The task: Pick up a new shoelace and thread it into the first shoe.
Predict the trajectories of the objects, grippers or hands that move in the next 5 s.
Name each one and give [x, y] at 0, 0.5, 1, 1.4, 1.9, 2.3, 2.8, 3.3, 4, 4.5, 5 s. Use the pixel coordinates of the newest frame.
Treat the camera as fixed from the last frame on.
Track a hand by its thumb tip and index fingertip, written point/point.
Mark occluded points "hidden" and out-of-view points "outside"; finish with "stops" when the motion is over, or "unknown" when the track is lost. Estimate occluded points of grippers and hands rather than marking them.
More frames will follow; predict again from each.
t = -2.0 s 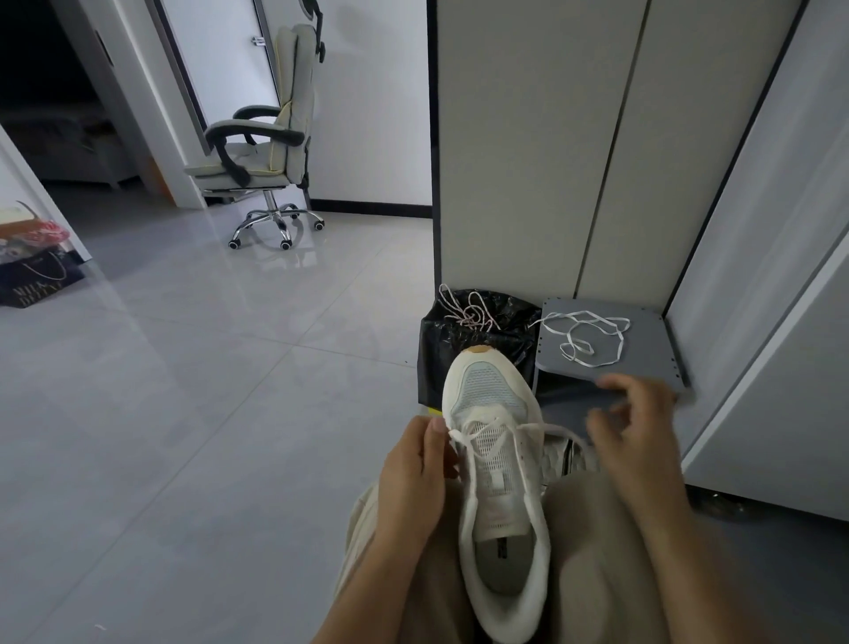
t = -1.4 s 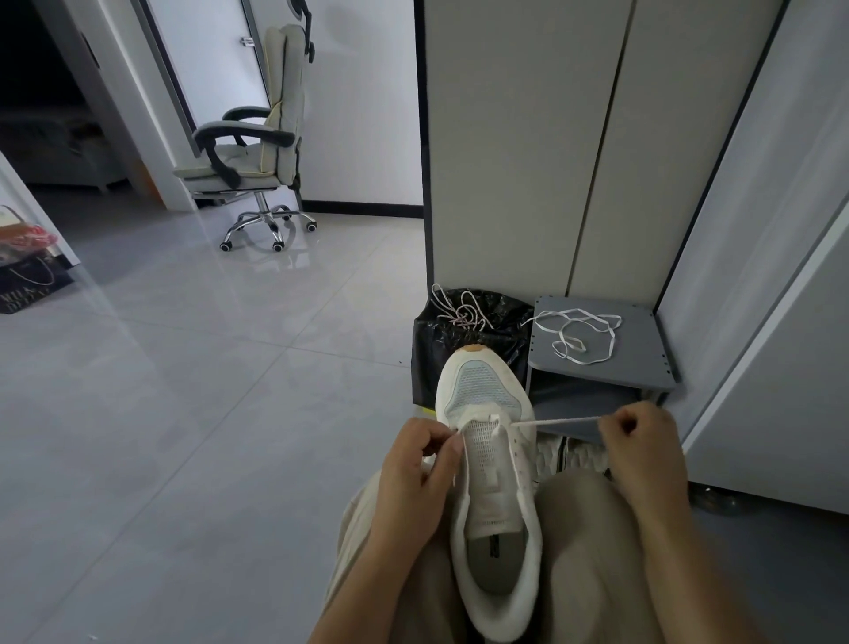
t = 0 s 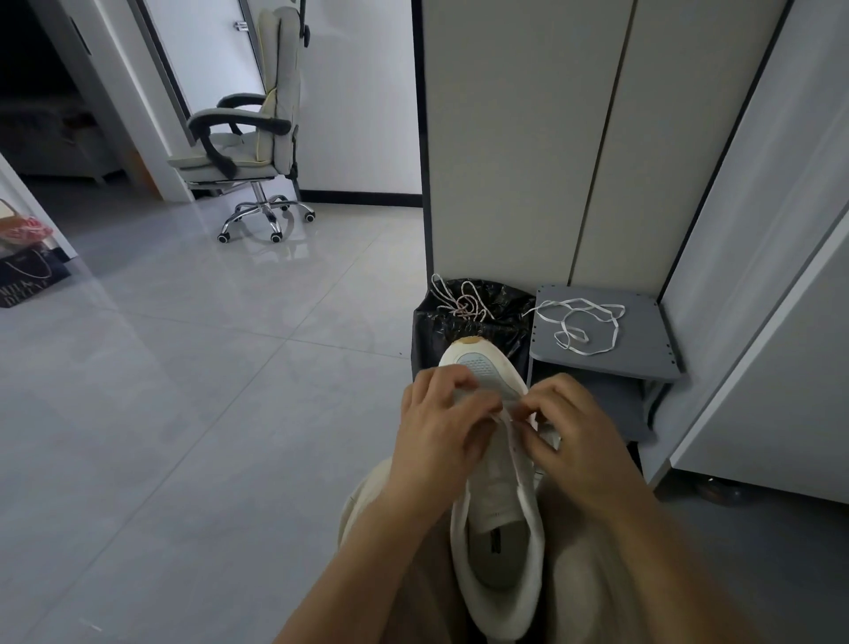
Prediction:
white sneaker: [494, 481] [495, 480] [493, 484] [497, 482] [488, 481] [488, 481] [474, 490] [484, 488] [477, 504] stops
flat white shoelace: [507, 412] [509, 409] [509, 419] [517, 423] [497, 416] [474, 413] [460, 419] [463, 449] [507, 423] [564, 379] [537, 402]
left hand: [489, 415]/[496, 397] [492, 411]/[496, 409] [501, 418]/[491, 415] [491, 409]/[483, 397] [460, 422]/[454, 425] [452, 429]/[455, 435] [460, 428]/[460, 424] [407, 471]/[411, 466] [440, 478]/[439, 479] [541, 380]/[522, 345] [436, 441]/[447, 434]
right hand: [513, 418]/[513, 419] [511, 424]/[504, 416] [509, 415]/[509, 437] [516, 414]/[526, 443] [504, 418]/[504, 418] [509, 409]/[508, 418] [456, 410]/[464, 461] [495, 414]/[494, 436] [586, 371]/[593, 371] [462, 418]/[466, 445] [594, 368]/[565, 376]

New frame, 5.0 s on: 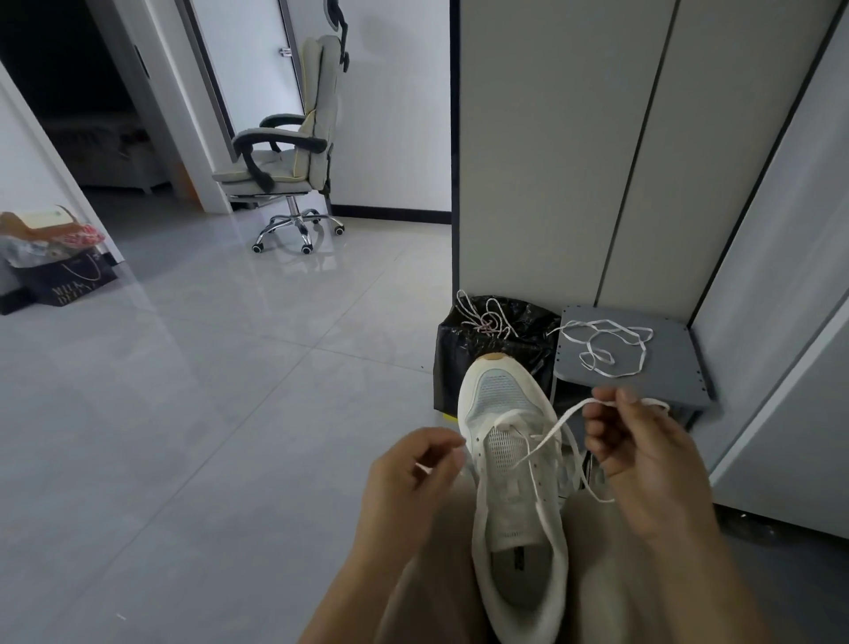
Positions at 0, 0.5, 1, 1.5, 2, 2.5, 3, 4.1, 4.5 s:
white sneaker: [512, 495] [508, 500] [492, 502] [486, 499] [477, 507] [478, 507] [478, 513] [472, 499] [480, 496]
flat white shoelace: [564, 420] [544, 436] [489, 441] [484, 441] [478, 453] [481, 449] [473, 457] [472, 446] [466, 438]
left hand: [462, 452]/[475, 446] [495, 454]/[497, 468] [487, 447]/[479, 420] [476, 456]/[480, 430] [483, 456]/[476, 430] [479, 464]/[476, 435] [482, 460]/[476, 431] [471, 459]/[472, 437] [432, 432]/[437, 436]
right hand: [623, 389]/[593, 395] [577, 410]/[571, 464] [486, 451]/[483, 445] [488, 445]/[499, 452] [486, 462]/[499, 463] [487, 463]/[499, 466] [478, 446]/[489, 448] [489, 455]/[491, 454] [491, 423]/[495, 413]

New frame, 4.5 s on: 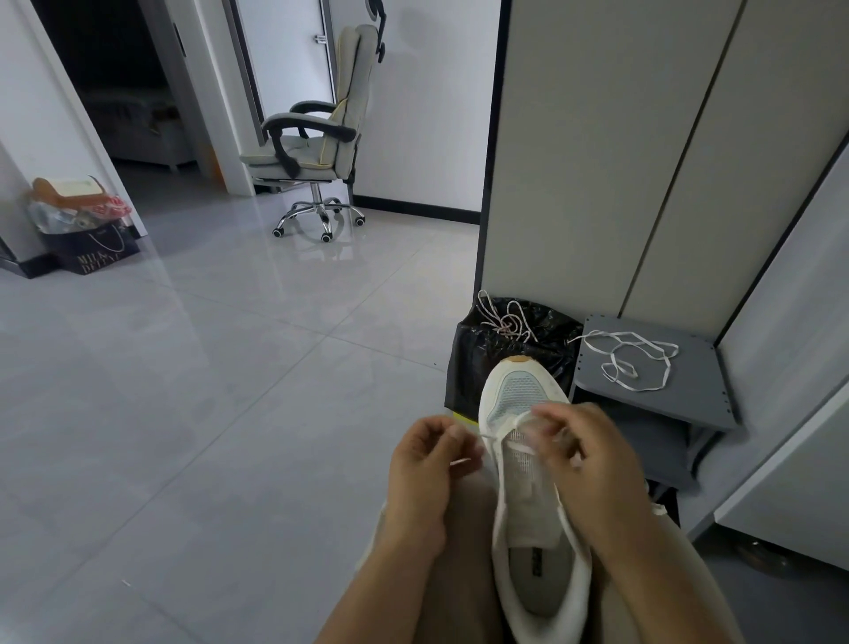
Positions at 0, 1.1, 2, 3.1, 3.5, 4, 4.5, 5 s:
flat white shoelace: [495, 438] [385, 429] [516, 437] [526, 447] [552, 442] [538, 443] [522, 444] [532, 452]
left hand: [459, 429]/[466, 434] [286, 415]/[290, 423] [495, 444]/[493, 445] [501, 449]/[505, 449] [535, 450]/[527, 452] [517, 435]/[526, 446] [494, 462]/[498, 443] [508, 456]/[518, 478]
right hand: [522, 425]/[526, 416] [580, 412]/[572, 450] [561, 435]/[559, 446] [553, 453]/[572, 473] [571, 453]/[575, 467] [554, 443]/[565, 465] [567, 444]/[570, 463] [576, 430]/[576, 451]

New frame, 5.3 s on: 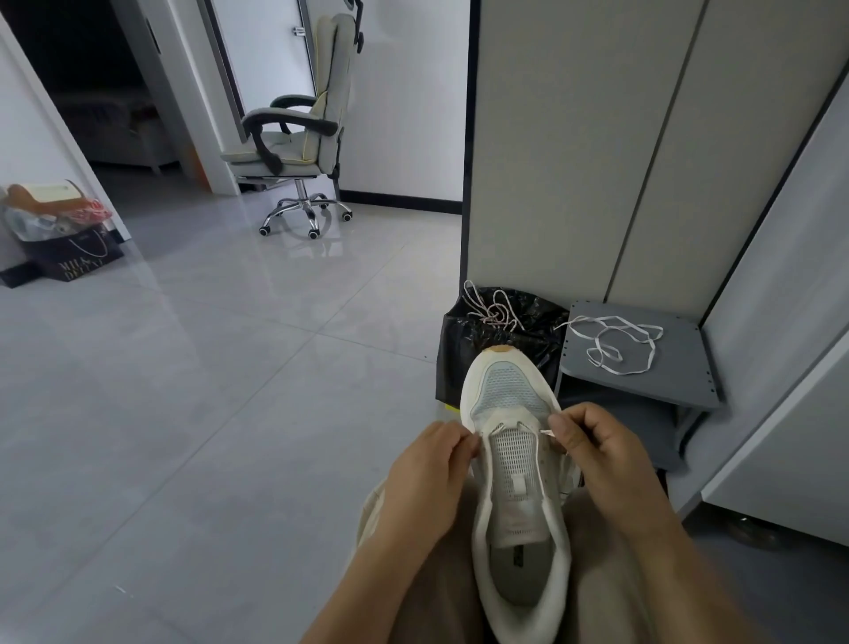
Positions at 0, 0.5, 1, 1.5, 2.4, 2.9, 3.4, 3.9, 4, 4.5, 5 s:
white sneaker: [515, 491] [538, 497] [505, 476] [505, 476] [496, 460] [497, 456] [489, 466] [485, 465] [483, 465] [485, 467] [492, 465]
flat white shoelace: [507, 426] [550, 416] [490, 370] [499, 375] [528, 398] [534, 367] [485, 393] [483, 396] [482, 394] [476, 397] [378, 464]
left hand: [471, 432]/[471, 450] [558, 451]/[551, 421] [352, 354]/[353, 347] [438, 401]/[428, 362] [468, 451]/[469, 452] [494, 343]/[504, 334] [456, 447]/[476, 430] [458, 445]/[471, 421] [457, 443]/[471, 420] [451, 427]/[451, 431] [217, 493]/[232, 485]
right hand: [538, 416]/[545, 436] [540, 393]/[549, 411] [589, 378]/[589, 383] [548, 333]/[538, 346] [568, 309]/[546, 309] [560, 319]/[558, 316] [477, 427]/[481, 431] [477, 425]/[484, 436] [472, 426]/[480, 438] [468, 439]/[468, 414] [506, 439]/[534, 398]

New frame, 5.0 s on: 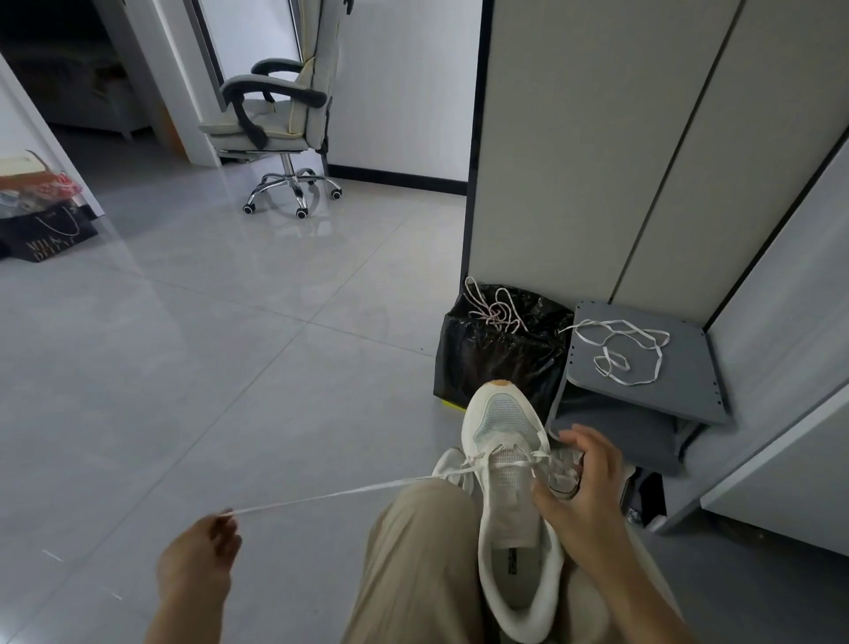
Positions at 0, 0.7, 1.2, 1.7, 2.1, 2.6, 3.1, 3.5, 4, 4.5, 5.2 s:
flat white shoelace: [385, 486] [475, 464] [484, 461] [451, 474] [483, 458] [507, 448] [491, 452] [489, 460] [496, 452] stops
left hand: [217, 523]/[233, 517] [400, 481]/[403, 483] [446, 476]/[453, 453] [392, 492]/[390, 507] [470, 472]/[478, 454] [478, 467]/[485, 464] [481, 464]/[484, 463] [483, 461]/[486, 461] [490, 456]/[492, 457] [477, 466]/[481, 480] [493, 431]/[494, 440]
right hand: [525, 476]/[554, 433] [528, 469]/[548, 425] [551, 428]/[535, 448] [541, 459]/[533, 441] [525, 461]/[521, 447] [527, 450]/[525, 453] [499, 466]/[503, 462] [497, 459]/[501, 463] [493, 441]/[517, 456] [513, 476]/[528, 459] [530, 477]/[532, 459]

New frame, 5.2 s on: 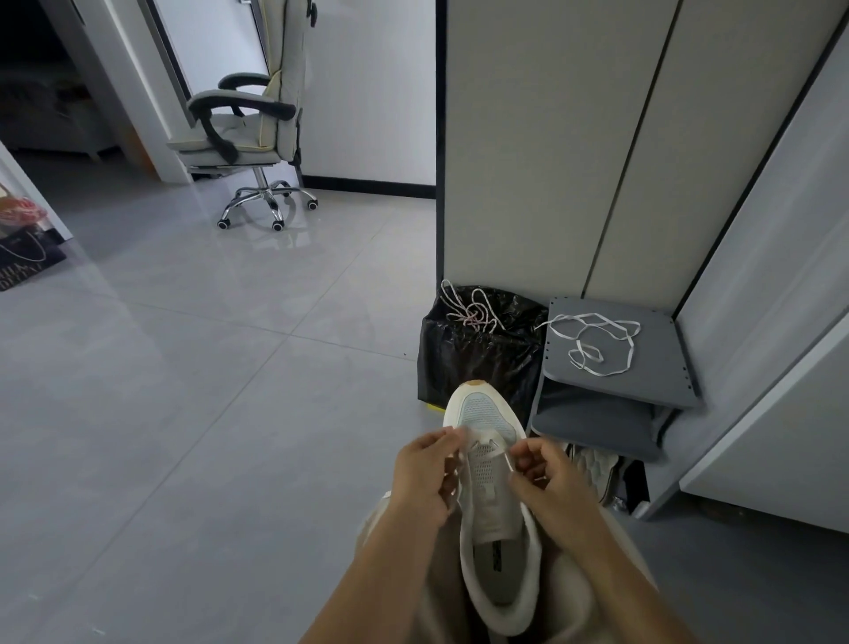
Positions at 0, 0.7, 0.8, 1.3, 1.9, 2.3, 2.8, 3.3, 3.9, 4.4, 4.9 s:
white sneaker: [492, 503] [493, 502] [493, 502] [493, 502] [493, 502] [493, 502] [510, 504] [510, 505] [505, 503] [495, 503] [497, 501]
flat white shoelace: [472, 446] [461, 414] [462, 424] [449, 404] [476, 439] [483, 442] [503, 451] [505, 453] [512, 453] [511, 461] [564, 461]
left hand: [466, 430]/[467, 439] [384, 410]/[397, 411] [383, 430]/[391, 427] [386, 390]/[397, 388] [471, 433]/[470, 433] [478, 440]/[487, 441] [506, 451]/[510, 444] [504, 454]/[506, 447] [504, 447]/[513, 448] [438, 468]/[454, 459] [402, 468]/[413, 441]
right hand: [505, 473]/[506, 455] [523, 418]/[520, 419] [521, 418]/[521, 418] [494, 421]/[492, 427] [478, 431]/[481, 437] [482, 431]/[487, 439] [514, 466]/[512, 463] [520, 466]/[516, 458] [520, 453]/[514, 462] [613, 455]/[613, 454] [674, 473]/[670, 482]

